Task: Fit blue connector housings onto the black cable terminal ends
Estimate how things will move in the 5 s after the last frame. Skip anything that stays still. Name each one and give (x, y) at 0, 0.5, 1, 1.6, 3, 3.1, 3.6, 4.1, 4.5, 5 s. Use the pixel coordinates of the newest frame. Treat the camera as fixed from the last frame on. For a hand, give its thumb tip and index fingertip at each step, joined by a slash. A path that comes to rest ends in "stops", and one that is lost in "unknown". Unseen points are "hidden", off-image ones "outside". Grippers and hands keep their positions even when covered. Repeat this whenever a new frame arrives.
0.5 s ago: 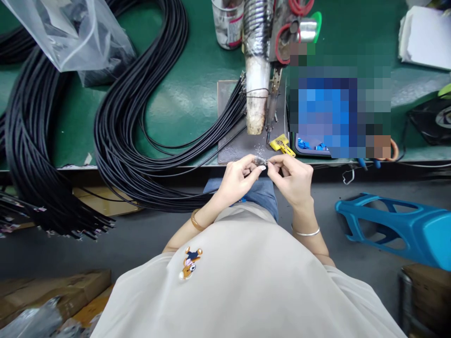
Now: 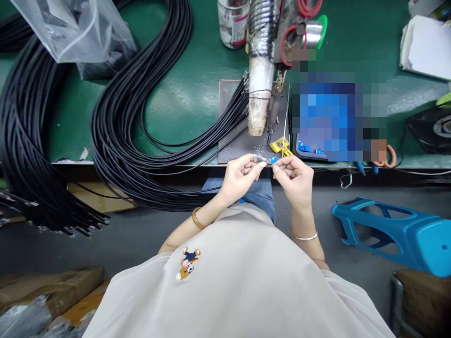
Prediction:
black cable with stripped wire end: (255, 163) (252, 168) (252, 165) (251, 155) (251, 154) (251, 154) (250, 160) (249, 165) (250, 167) (254, 167)
small blue connector housing: (273, 161) (270, 166) (270, 163) (269, 150) (270, 147) (269, 149) (269, 163) (265, 165) (267, 162) (264, 159)
left hand: (267, 164)/(261, 171) (267, 169)/(259, 176) (269, 166)/(261, 172) (265, 153)/(258, 161) (264, 152)/(264, 157) (263, 154)/(263, 158) (266, 165)/(256, 171) (266, 171)/(256, 175) (264, 166)/(261, 171) (259, 165)/(264, 161)
right hand: (273, 164)/(274, 167) (270, 159)/(274, 170) (272, 156)/(273, 167) (273, 159)/(274, 160) (271, 155)/(270, 159) (272, 156)/(270, 160) (278, 158)/(278, 159) (268, 167)/(265, 165) (266, 164)/(267, 167) (264, 162)/(264, 163)

